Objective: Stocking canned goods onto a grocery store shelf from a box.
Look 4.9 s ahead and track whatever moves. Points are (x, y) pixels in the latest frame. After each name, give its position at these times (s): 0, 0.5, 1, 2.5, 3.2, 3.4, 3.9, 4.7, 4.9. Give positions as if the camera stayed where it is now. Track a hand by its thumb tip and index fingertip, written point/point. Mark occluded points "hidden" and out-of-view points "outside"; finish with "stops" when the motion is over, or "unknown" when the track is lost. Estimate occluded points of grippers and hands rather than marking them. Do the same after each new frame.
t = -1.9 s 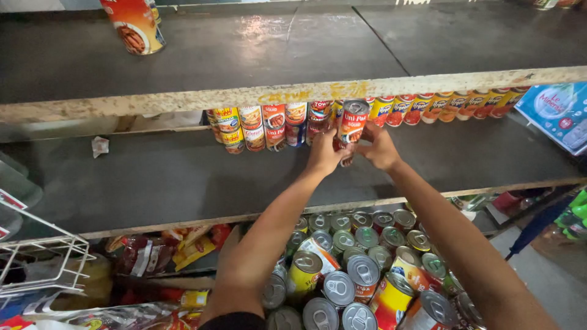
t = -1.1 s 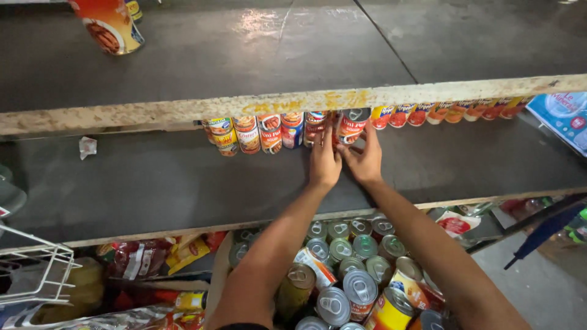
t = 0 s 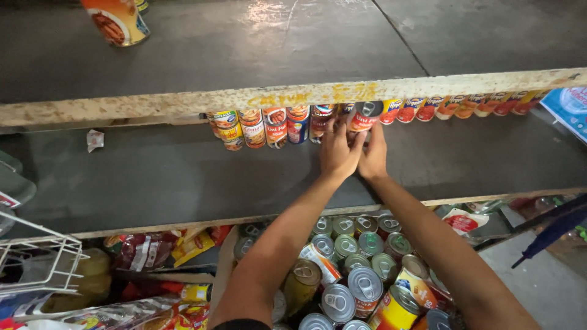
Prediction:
red Uni-Pak squid can: (363, 117) (357, 113) (355, 111) (351, 111) (360, 110) stops
Young's Town sardines can: hidden hidden hidden hidden hidden hidden (273, 242) (278, 253) (281, 250)
red Uni-Pak squid can: (321, 264) (321, 264) (321, 264) (321, 264) (321, 264) (321, 264) (321, 264) (332, 245) (335, 233)
left hand: (365, 134)/(345, 113) (356, 124)/(341, 111) (359, 118)/(340, 105) (346, 136)/(343, 125) (349, 149)/(346, 143) (347, 165)/(342, 160) (286, 250)/(276, 224) (287, 264)/(279, 219) (291, 257)/(281, 216)
right hand: (353, 133)/(365, 113) (355, 134)/(369, 111) (349, 143)/(367, 112) (343, 143)/(365, 109) (343, 149)/(368, 115) (344, 160)/(366, 115) (337, 224)/(329, 204) (336, 252)/(332, 221) (343, 240)/(332, 200)

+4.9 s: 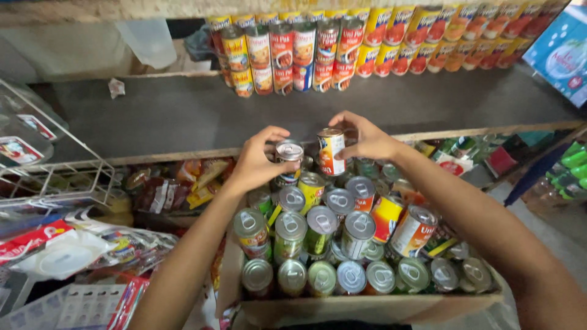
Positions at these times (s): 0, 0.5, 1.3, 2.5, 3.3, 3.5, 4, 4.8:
Young's Town sardines can: (289, 160) (319, 142) (335, 155) (341, 164) (386, 109) (388, 98) (373, 76) (372, 58)
red Uni-Pak squid can: (332, 151) (352, 121) (357, 121) (349, 116) (387, 77) (392, 74) (375, 58) (373, 49)
left hand: (297, 166)/(288, 134) (328, 152)/(314, 109) (344, 159)/(330, 108) (347, 157)/(335, 116) (387, 114)/(375, 79) (389, 106)/(380, 73) (371, 89)/(357, 61) (365, 92)/(361, 73)
right hand: (338, 159)/(329, 127) (362, 124)/(358, 85) (366, 130)/(356, 94) (345, 154)/(340, 113) (372, 136)/(377, 102) (372, 125)/(378, 100) (362, 100)/(374, 78) (366, 88)/(372, 74)

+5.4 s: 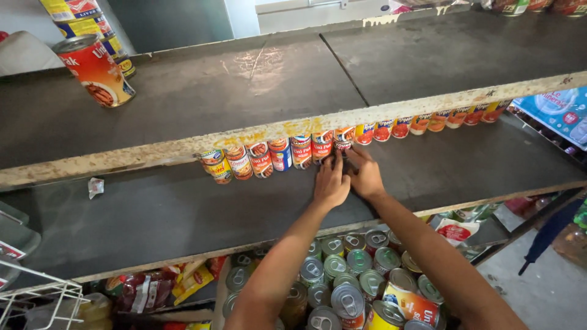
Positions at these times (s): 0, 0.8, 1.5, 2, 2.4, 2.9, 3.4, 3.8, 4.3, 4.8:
red Uni-Pak squid can: outside outside outside outside outside outside outside (373, 281) (373, 289) (378, 300)
red Uni-Pak squid can: (411, 303) (411, 303) (411, 303) (411, 303) (411, 303) (416, 291) (434, 263) (425, 258) (424, 245) (395, 241)
left hand: (346, 174)/(337, 150) (344, 181)/(339, 154) (346, 217)/(343, 208) (368, 298)/(365, 270) outside/(366, 301) outside outside/(433, 328) (383, 278)/(370, 235) (382, 287)/(375, 237) (385, 293)/(383, 245)
right hand: (349, 168)/(348, 150) (353, 174)/(344, 150) (350, 210)/(352, 195) (375, 290)/(366, 269) (378, 284)/(369, 264) (427, 321)/(410, 291) (444, 283)/(430, 243) (440, 266)/(425, 242) (440, 257)/(426, 216) (386, 277)/(386, 230)

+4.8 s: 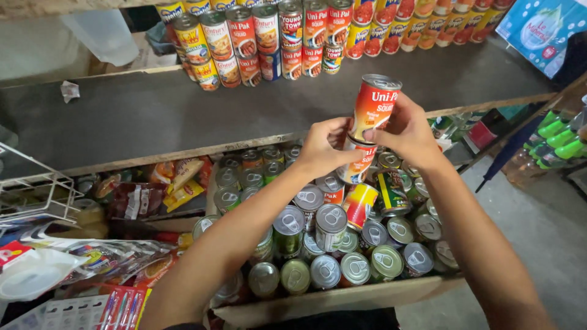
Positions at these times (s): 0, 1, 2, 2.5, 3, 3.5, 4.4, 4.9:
red Uni-Pak squid can: (356, 159) (359, 129) (362, 86) (360, 87) (362, 85) (355, 61) (352, 56) (353, 56)
red Uni-Pak squid can: (375, 108) (376, 74) (375, 51) (370, 50) (372, 49) (362, 38) (358, 33) (358, 34)
left hand: (362, 156)/(364, 123) (363, 125)/(361, 87) (358, 88)/(353, 69) (353, 87)/(352, 67) (356, 84)/(351, 68) (353, 88)/(347, 73) (348, 91)/(344, 79) (348, 92)/(346, 84)
right hand: (365, 137)/(368, 99) (367, 122)/(375, 73) (366, 81)/(373, 52) (361, 81)/(368, 58) (357, 97)/(368, 76) (351, 77)/(365, 55) (350, 67)/(355, 66) (353, 78)/(352, 67)

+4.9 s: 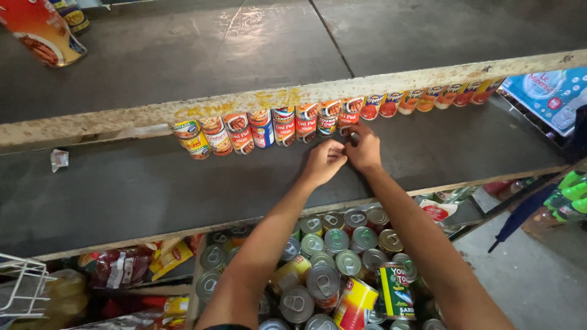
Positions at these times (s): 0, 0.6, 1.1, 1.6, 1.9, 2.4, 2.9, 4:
yellow 555 can: (291, 273) (291, 273) (291, 273) (291, 273) (294, 263) (297, 233) (306, 245) (318, 273)
yellow and red 555 can: (355, 304) (355, 304) (355, 304) (355, 304) (359, 301) (356, 301) (360, 253) (359, 230)
left hand: (346, 157)/(342, 148) (344, 205)/(345, 188) (334, 239)/(330, 220) (295, 256)/(295, 256) (294, 275)/(281, 261) (298, 248)/(291, 214) (313, 260)/(302, 220) (324, 251)/(343, 242)
right hand: (350, 141)/(349, 130) (344, 195)/(340, 179) (337, 251)/(333, 230) (366, 301)/(328, 270) (379, 304)/(340, 269) (370, 300)/(342, 267) (383, 247)/(378, 210) (359, 257)/(369, 192)

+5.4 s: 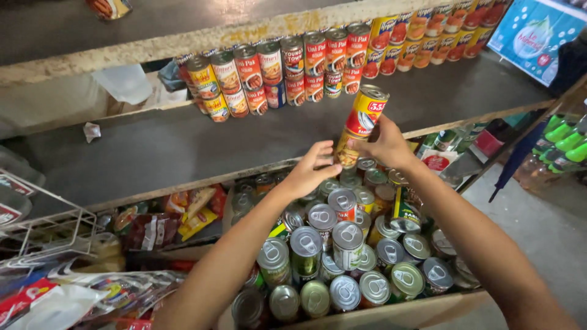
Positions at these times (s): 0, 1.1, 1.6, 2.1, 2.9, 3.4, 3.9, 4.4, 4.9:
yellow 555 can: (349, 147) (377, 90) (375, 79) (377, 75) (372, 76) (365, 76) stops
yellow and red 555 can: (366, 110) (384, 63) (379, 55) (381, 64) (377, 56) hidden hidden hidden hidden
green Young's Town sardines can: hidden hidden hidden hidden hidden (279, 221) (279, 221) (286, 210) (292, 207)
green Young's Town sardines can: (407, 209) (407, 209) (407, 209) (407, 209) (407, 209) (407, 209) (407, 209) (407, 198) (400, 175)
left hand: (339, 167)/(333, 142) (380, 129)/(373, 110) (388, 101)/(362, 81) (388, 95)/(368, 77) (382, 100)/(376, 89) (355, 173)/(350, 160) (345, 208)/(339, 182) (292, 222)/(303, 202) (302, 211)/(298, 196)
right hand: (350, 143)/(358, 120) (373, 104)/(388, 78) (373, 97)/(389, 77) (379, 91)/(387, 74) (369, 105)/(383, 82) (374, 153)/(371, 136) (383, 202)/(368, 189) (415, 210)/(385, 186) (407, 176)/(399, 160)

